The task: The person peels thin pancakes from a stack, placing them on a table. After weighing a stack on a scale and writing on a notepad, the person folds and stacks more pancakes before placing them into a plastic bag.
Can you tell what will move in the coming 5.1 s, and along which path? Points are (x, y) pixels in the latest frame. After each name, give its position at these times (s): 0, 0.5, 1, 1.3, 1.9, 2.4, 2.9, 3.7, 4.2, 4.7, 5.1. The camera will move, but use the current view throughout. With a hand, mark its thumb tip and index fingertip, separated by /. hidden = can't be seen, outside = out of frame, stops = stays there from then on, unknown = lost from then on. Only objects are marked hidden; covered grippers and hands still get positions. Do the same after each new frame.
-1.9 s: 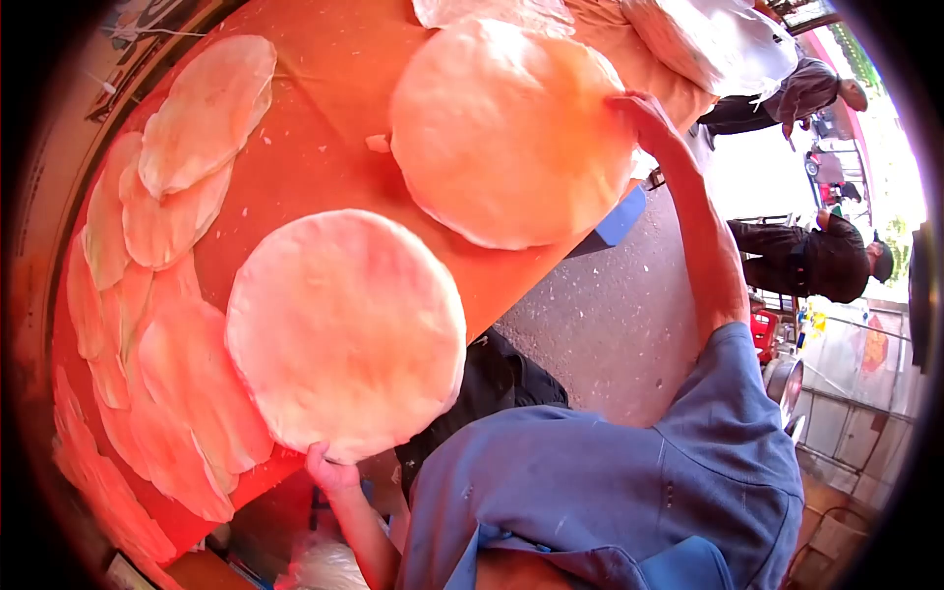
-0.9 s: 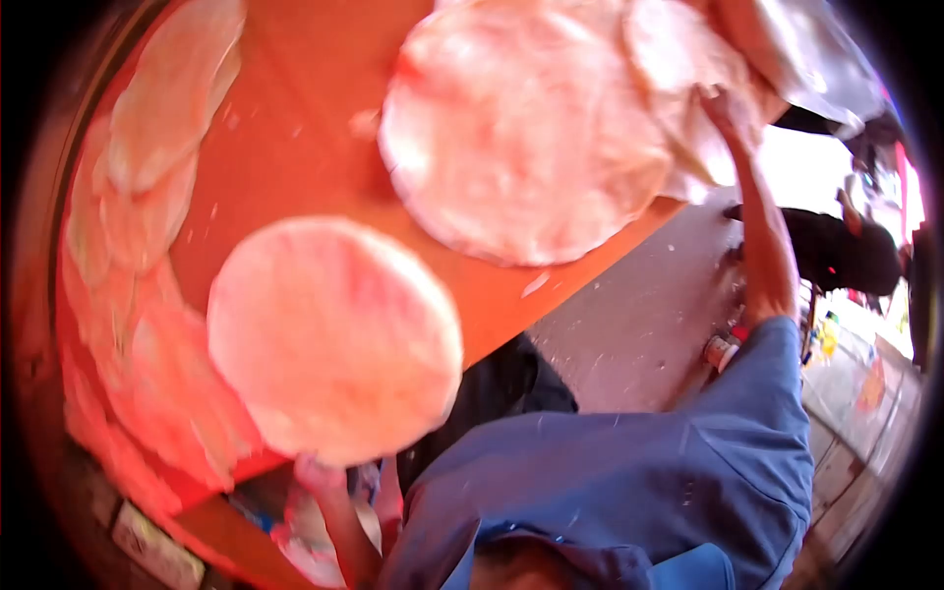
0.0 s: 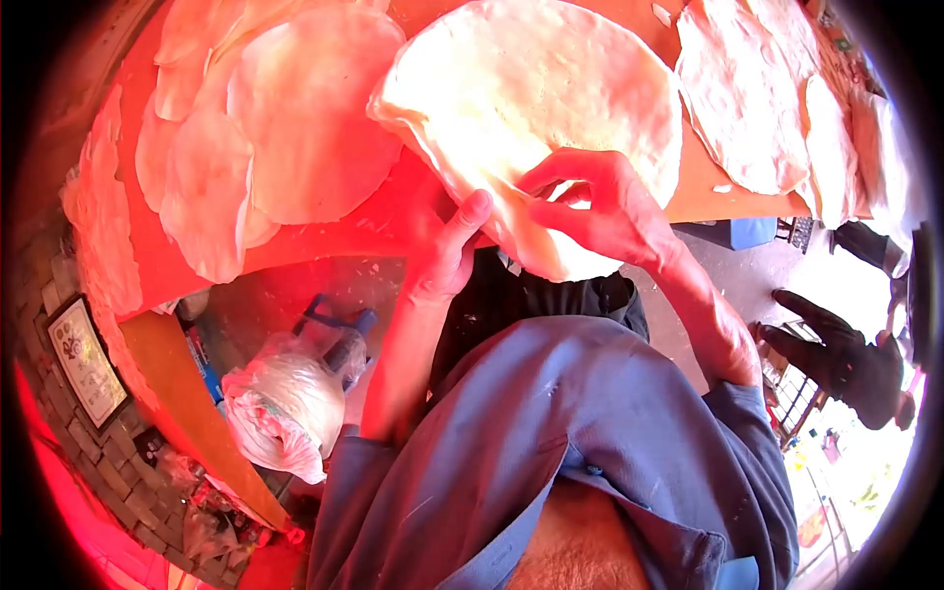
stack of thin pancakes: (531, 125) (526, 127) (529, 127) (504, 157) (529, 136) (548, 113) (538, 119) (528, 143) stops
thin round pancake: (538, 118) (530, 119) (528, 123) (665, 116) outside outside stops
thin round pancake: hidden hidden hidden hidden hidden hidden (541, 111) (736, 62) (812, 21) hidden hidden
left hand: (484, 193)/(479, 154) (488, 188)/(478, 154) (466, 212)/(461, 188) (435, 232)/(435, 237) (432, 236)/(433, 237) (486, 215)/(474, 168) (494, 195)/(480, 149) (436, 219)/(439, 200) stops
right hand: (532, 209)/(528, 186) (522, 195)/(530, 177) (513, 189)/(531, 191) (752, 94)/(743, 99) unknown

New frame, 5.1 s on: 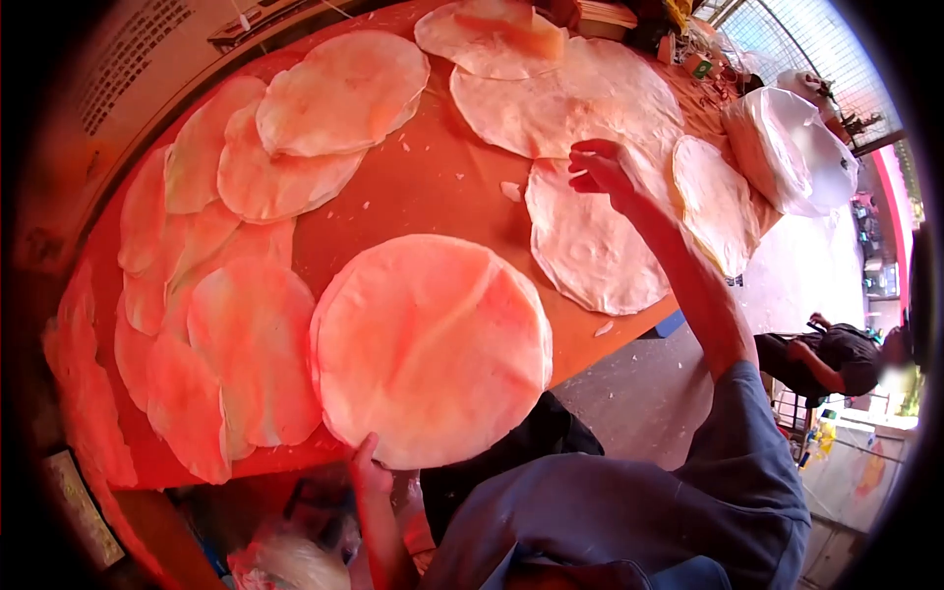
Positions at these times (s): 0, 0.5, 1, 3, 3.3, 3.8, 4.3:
stack of thin pancakes: (431, 350) (429, 358) (428, 364) (429, 357) (430, 351) (400, 383) (415, 368)
thin round pancake: (491, 38) (490, 37) (485, 23) outside (491, 23) hidden hidden
thin round pancake: hidden hidden hidden hidden hidden (370, 433) (388, 426)
right hand: (577, 152)/(575, 149) (556, 46)/(575, 55) outside (522, 15)/(514, 14) (481, 232)/(470, 212) (414, 442)/(409, 414) (438, 399)/(439, 396)

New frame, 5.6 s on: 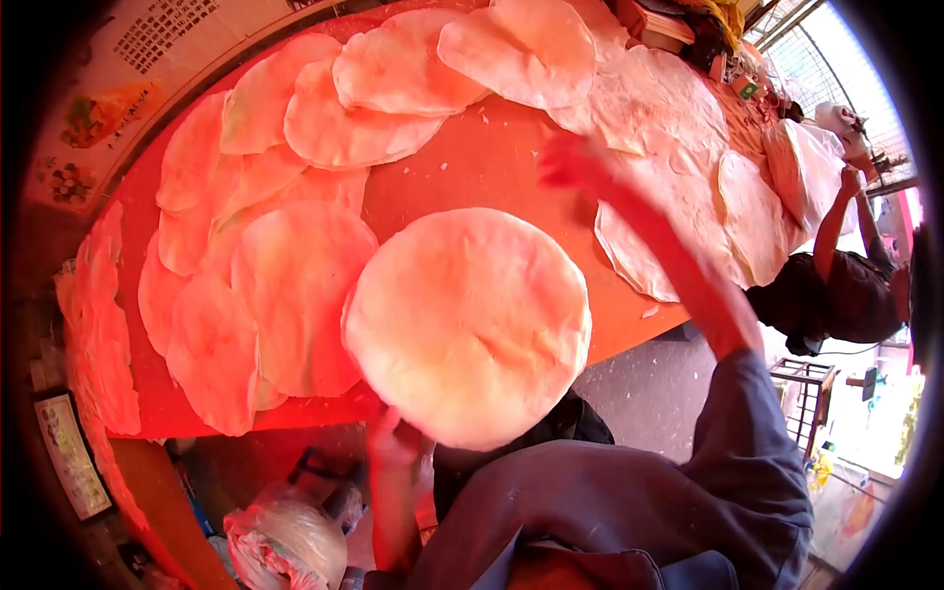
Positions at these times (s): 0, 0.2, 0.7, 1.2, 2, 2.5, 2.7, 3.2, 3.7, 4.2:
stack of thin pancakes: (466, 324) (475, 311) (463, 336) (462, 334) (467, 333) (459, 345) (458, 350) (454, 361) (472, 336) (455, 359)
thin round pancake: hidden hidden (478, 299) (475, 310) (629, 185) (568, 114) (533, 138) stops
thin round pancake: hidden hidden hidden hidden hidden hidden hidden (457, 353) (470, 349) (567, 305)
left hand: (396, 407)/(402, 367) (433, 383)/(416, 343) (438, 382)/(421, 343) (422, 387)/(414, 359) (390, 406)/(388, 384) (380, 407)/(381, 383) (411, 412)/(404, 369) (420, 402)/(411, 364) (402, 404)/(389, 378) (387, 405)/(389, 382)
right hand: (555, 161)/(541, 150) (463, 384)/(450, 338) (459, 388)/(460, 384) (462, 381)/(463, 374) (699, 118)/(685, 116) (670, 179)/(663, 178) (513, 364)/(507, 336) (459, 404)/(462, 391) (461, 391)/(461, 385) (565, 297)/(561, 294)

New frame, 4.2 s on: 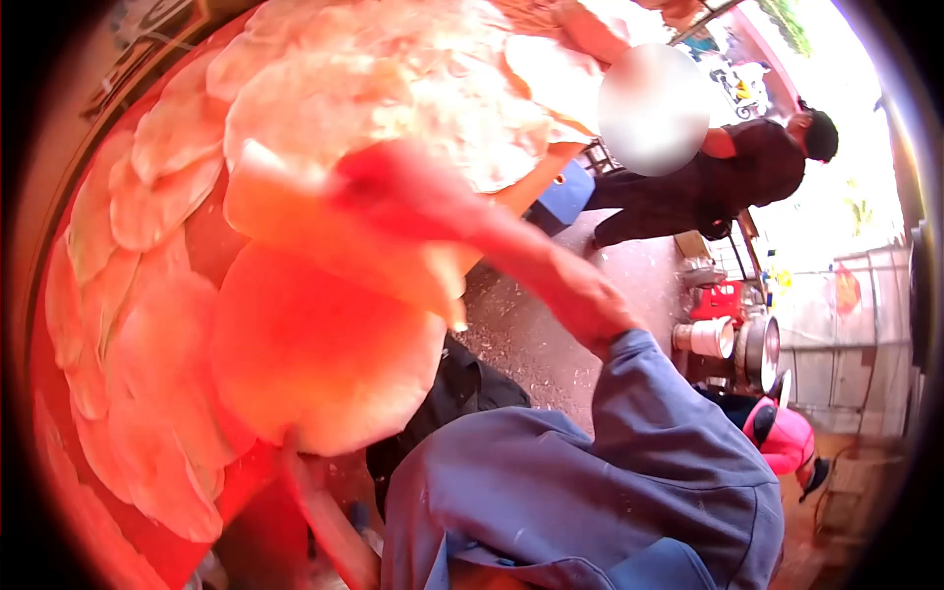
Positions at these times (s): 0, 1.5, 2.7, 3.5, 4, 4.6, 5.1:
stack of thin pancakes: (327, 351) (340, 334) (430, 330) (420, 338) (402, 341) (342, 366) (360, 372)
thin round pancake: (347, 229) (567, 84) stops
thin round pancake: hidden (357, 333) (427, 323) (440, 335) (424, 339) (497, 339) (605, 185)
left hand: (290, 426)/(285, 406) (299, 428)/(287, 404) (423, 361)/(395, 331) (411, 388)/(384, 357) (390, 415)/(361, 383) (323, 456)/(300, 433) (325, 455)/(300, 435)
right hand: (338, 222)/(337, 223) (316, 416)/(321, 409) (359, 409)/(365, 411) (383, 431)/(383, 404) (375, 427)/(375, 408) (504, 256)/(496, 254) (618, 110)/(609, 115)

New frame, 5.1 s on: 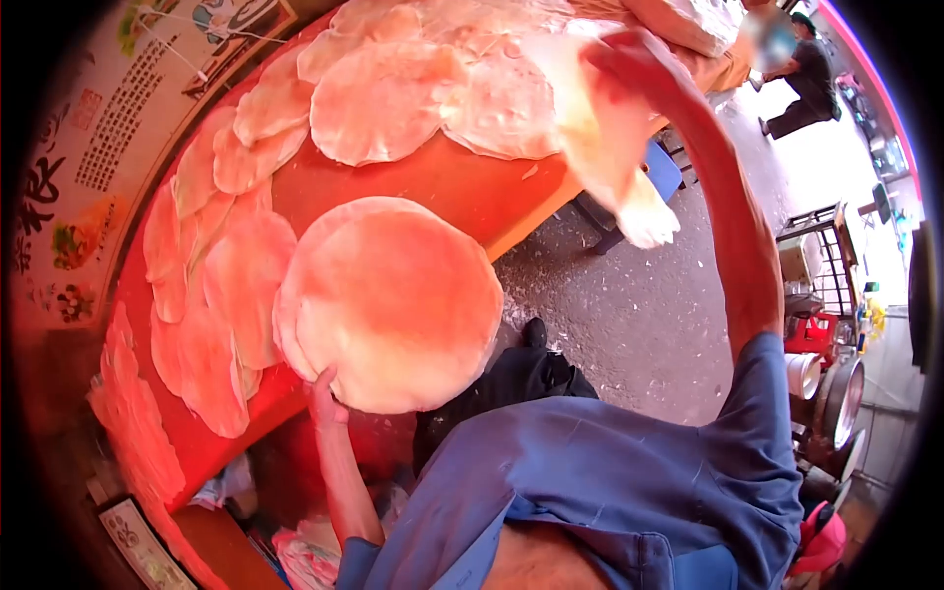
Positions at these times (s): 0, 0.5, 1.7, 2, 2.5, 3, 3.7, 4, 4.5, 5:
stack of thin pancakes: (388, 305) (388, 303) (370, 312) (346, 320) (293, 282) (343, 272) (333, 297) (341, 324) (328, 327) (313, 311)
thin round pancake: (605, 133) (503, 97) (436, 149) hidden hidden hidden hidden hidden hidden hidden
thin round pancake: hidden hidden (387, 151) (449, 138) (460, 149) stops
thin round pancake: hidden hidden hidden hidden hidden (327, 269) (306, 307) (314, 188) (325, 98) (241, 223)
left hand: (335, 366)/(323, 347) (320, 363)/(326, 346) (311, 376)/(306, 359) (283, 370)/(269, 344) (196, 329)/(200, 304) (276, 342)/(292, 326) (280, 365)/(286, 348) (287, 388)/(284, 372) (253, 393)/(267, 370) (265, 368)/(271, 354)
right hand: (597, 53)/(595, 61) (591, 118)/(587, 121) (393, 41)/(387, 44) (542, 165)/(537, 169) (519, 236)/(518, 241) (304, 366)/(300, 336) (307, 294)/(308, 290) (342, 128)/(343, 134) (340, 40)/(335, 45) (284, 371)/(287, 350)

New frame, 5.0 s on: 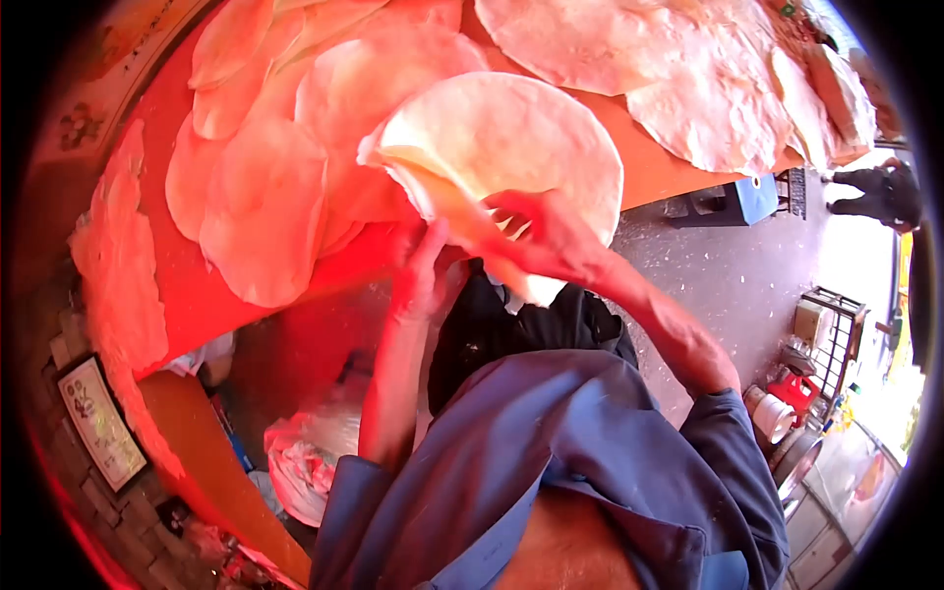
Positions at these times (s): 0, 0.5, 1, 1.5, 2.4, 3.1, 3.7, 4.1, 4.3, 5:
stack of thin pancakes: (501, 170) (445, 229) (439, 207) (448, 184) (389, 252) (298, 119) (480, 129) stops
thin round pancake: (506, 162) (499, 179) (672, 53) (662, 89) stops
thin round pancake: hidden hidden hidden hidden (432, 184) (488, 13) stops
left hand: (437, 226)/(445, 206) (393, 253)/(395, 230) (347, 270)/(349, 247) (356, 247)/(376, 220) (316, 276)/(319, 267) (275, 74)/(282, 68) (566, 219)/(564, 190) (386, 17)/(386, 18) outside outside
right hand: (492, 241)/(494, 211) (546, 156)/(545, 170) (785, 25)/(774, 9) (479, 251)/(487, 207) (441, 150)/(438, 148) (625, 131)/(637, 118) (589, 156)/(608, 107) (578, 155)/(597, 111) (577, 151)/(598, 107) (575, 144)/(599, 107)

